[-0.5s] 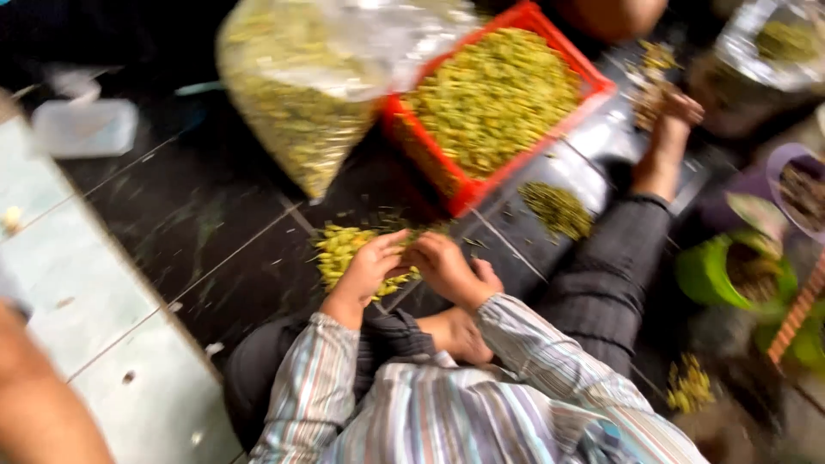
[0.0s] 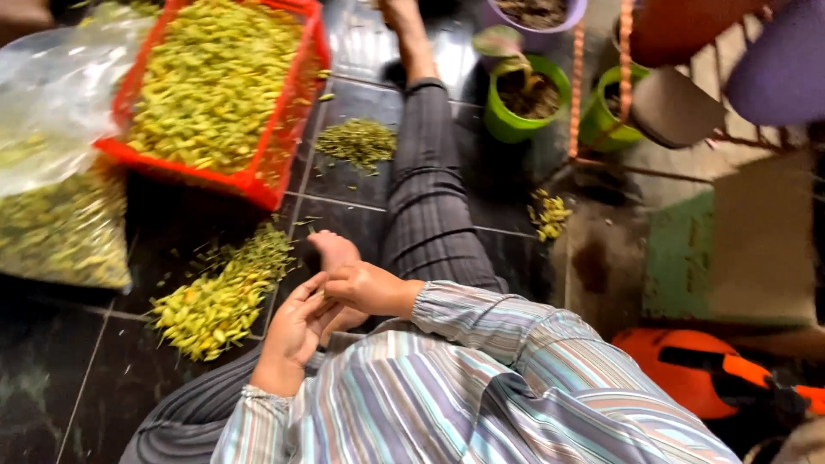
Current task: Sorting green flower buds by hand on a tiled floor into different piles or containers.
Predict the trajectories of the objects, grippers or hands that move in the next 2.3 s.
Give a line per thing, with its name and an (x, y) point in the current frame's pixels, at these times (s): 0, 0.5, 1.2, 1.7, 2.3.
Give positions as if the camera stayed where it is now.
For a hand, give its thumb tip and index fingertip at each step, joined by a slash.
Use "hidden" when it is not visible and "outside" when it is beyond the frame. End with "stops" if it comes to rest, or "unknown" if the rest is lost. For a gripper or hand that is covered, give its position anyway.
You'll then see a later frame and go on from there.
yellow-green bud: (398, 234) (507, 205) hidden hidden hidden
left hand: (320, 299)/(322, 276) (295, 302)/(304, 287) (281, 312)/(286, 305) (174, 341)/(172, 334) (159, 342)/(160, 348)
right hand: (327, 301)/(324, 298) (508, 211)/(515, 209) (496, 194)/(506, 174) (429, 212)/(428, 186) (423, 214)/(419, 190)

